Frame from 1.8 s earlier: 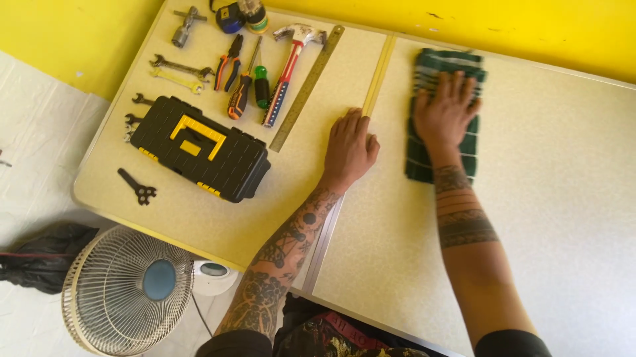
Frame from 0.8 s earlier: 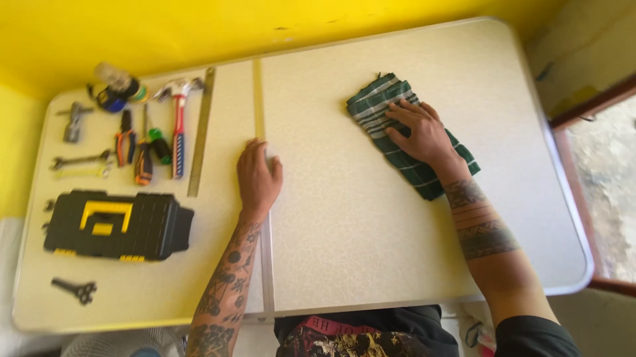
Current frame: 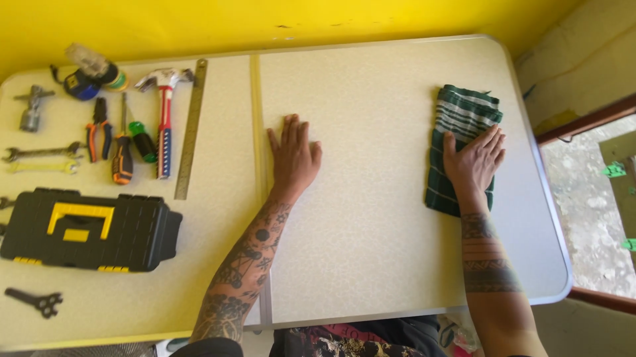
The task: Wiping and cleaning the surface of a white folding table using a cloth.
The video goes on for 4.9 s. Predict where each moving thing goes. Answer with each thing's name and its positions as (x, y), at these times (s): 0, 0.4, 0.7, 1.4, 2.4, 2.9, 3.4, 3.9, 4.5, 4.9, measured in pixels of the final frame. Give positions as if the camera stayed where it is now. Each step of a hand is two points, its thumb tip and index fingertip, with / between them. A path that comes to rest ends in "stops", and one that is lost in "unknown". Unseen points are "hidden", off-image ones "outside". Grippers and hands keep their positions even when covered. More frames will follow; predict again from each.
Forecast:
green plaid cloth: (463, 151) (357, 158) (357, 161) (409, 136) (419, 137) (377, 142) (433, 128) (427, 130) (386, 162) (453, 162)
left hand: (316, 143)/(303, 124) (295, 132)/(288, 121) (306, 138)/(295, 122) (304, 136)/(296, 125) (307, 138)/(299, 125) (306, 140)/(299, 126) (319, 146)/(303, 120) (318, 146)/(302, 121) (312, 144)/(296, 118) (312, 145)/(296, 118)
right hand: (449, 135)/(498, 129) (334, 154)/(370, 113) (340, 142)/(366, 118) (404, 116)/(435, 105) (416, 116)/(454, 101) (344, 143)/(366, 109) (406, 118)/(431, 93) (406, 115)/(436, 101) (356, 166)/(369, 132) (425, 153)/(448, 128)

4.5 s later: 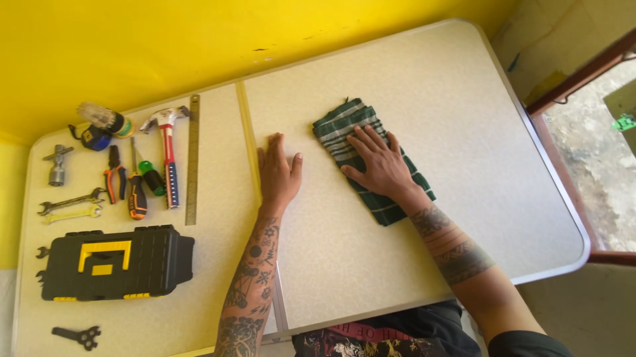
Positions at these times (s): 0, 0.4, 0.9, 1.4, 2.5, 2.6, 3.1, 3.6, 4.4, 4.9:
green plaid cloth: (373, 161) (441, 149) (392, 147) (391, 137) (389, 131) (367, 141) (417, 134) (360, 139) (436, 129) (349, 138)
right hand: (344, 170)/(352, 135) (410, 145)/(430, 117) (361, 142)/(383, 117) (361, 133)/(382, 107) (362, 121)/(384, 100) (342, 134)/(361, 111) (392, 129)/(409, 103) (332, 133)/(352, 109) (412, 118)/(439, 99) (324, 132)/(342, 109)

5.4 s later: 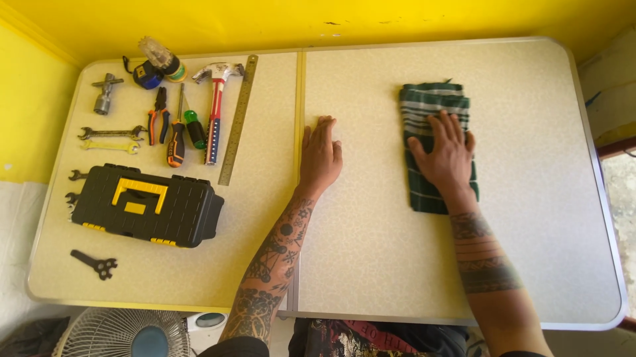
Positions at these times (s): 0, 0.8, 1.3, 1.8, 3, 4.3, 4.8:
green plaid cloth: (439, 148) (472, 151) (386, 164) (442, 156) (406, 160) (387, 154) (517, 189)
left hand: (336, 142)/(333, 119) (358, 151)/(337, 120) (342, 145)/(333, 121) (337, 146)/(334, 121) (333, 144)/(327, 117) (331, 142)/(330, 123) (378, 138)/(365, 114)
right hand: (411, 140)/(432, 116) (454, 133)/(482, 120) (362, 160)/(387, 129) (420, 152)/(440, 118) (382, 157)/(393, 130) (362, 153)/(372, 127) (490, 178)/(506, 153)

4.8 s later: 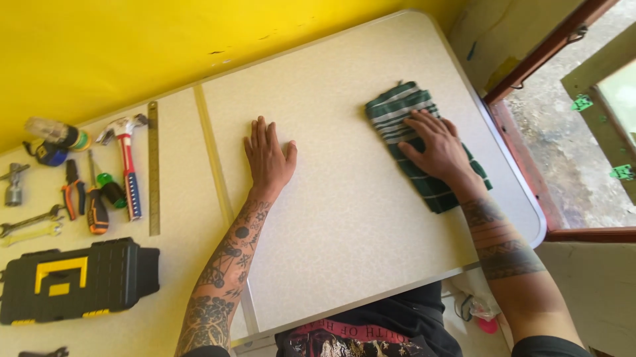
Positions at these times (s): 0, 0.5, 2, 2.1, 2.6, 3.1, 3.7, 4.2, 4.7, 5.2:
green plaid cloth: (426, 147) (421, 123) (436, 112) (430, 104) (363, 88) (326, 121) (366, 129) (327, 128) (343, 138) (340, 128)
left hand: (291, 142)/(271, 124) (298, 140)/(273, 122) (309, 160)/(283, 130) (310, 159)/(284, 130) (309, 160)/(283, 132) (307, 159)/(283, 133) (304, 158)/(284, 137) (285, 157)/(280, 136) (285, 159)/(277, 138) (285, 160)/(275, 138)
right hand: (400, 146)/(407, 117) (403, 111)/(421, 95) (416, 99)/(437, 81) (411, 92)/(430, 75) (343, 82)/(358, 63) (303, 122)/(311, 98) (344, 126)/(353, 102) (304, 122)/(316, 101) (322, 137)/(328, 113) (319, 122)/(332, 102)

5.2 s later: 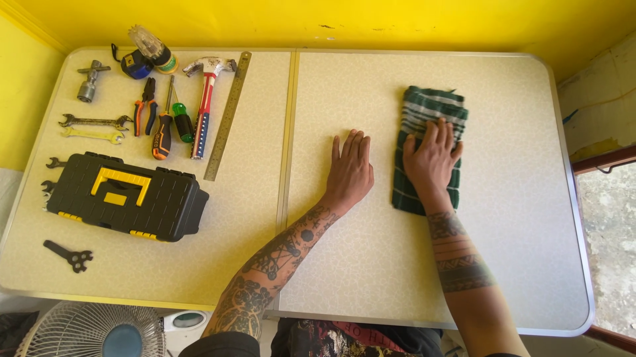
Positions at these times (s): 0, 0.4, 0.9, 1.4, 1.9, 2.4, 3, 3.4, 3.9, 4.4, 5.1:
green plaid cloth: (429, 151) (420, 182) (482, 174) (417, 155) (444, 191) (475, 168) (391, 161) (429, 181) (469, 168) (390, 152) (514, 169)
left hand: (366, 161)/(365, 137) (361, 154)/(354, 131) (365, 153)/(356, 132) (362, 152)/(354, 131) (359, 147)/(349, 126) (353, 150)/(340, 119) (351, 150)/(341, 122) (353, 150)/(343, 123) (351, 149)/(341, 123) (339, 146)/(339, 125) (345, 148)/(339, 131)
right hand: (411, 137)/(431, 123) (396, 178)/(408, 153) (462, 159)/(481, 143) (396, 142)/(415, 125) (420, 182)/(434, 159) (458, 147)/(483, 139) (368, 153)/(386, 131) (406, 170)/(438, 140) (448, 150)/(483, 134) (367, 140)/(386, 117) (494, 152)/(535, 132)

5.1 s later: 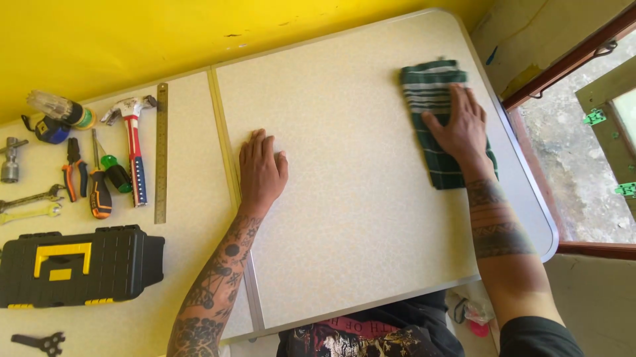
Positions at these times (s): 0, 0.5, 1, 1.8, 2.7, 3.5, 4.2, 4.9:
green plaid cloth: (447, 125) (407, 123) (385, 153) (370, 119) (441, 149) (384, 136) (343, 154) (446, 128)
left hand: (282, 152)/(271, 138) (282, 153)/(269, 137) (287, 154)/(272, 135) (298, 167)/(279, 140) (284, 144)/(266, 106) (299, 150)/(281, 125) (282, 149)/(280, 128) (288, 147)/(281, 126)
right hand: (424, 114)/(455, 84) (386, 108)/(415, 86) (362, 149)/(381, 114) (350, 107)/(374, 83) (417, 141)/(435, 112) (365, 122)/(392, 101) (320, 151)/(335, 120) (427, 113)/(457, 94)

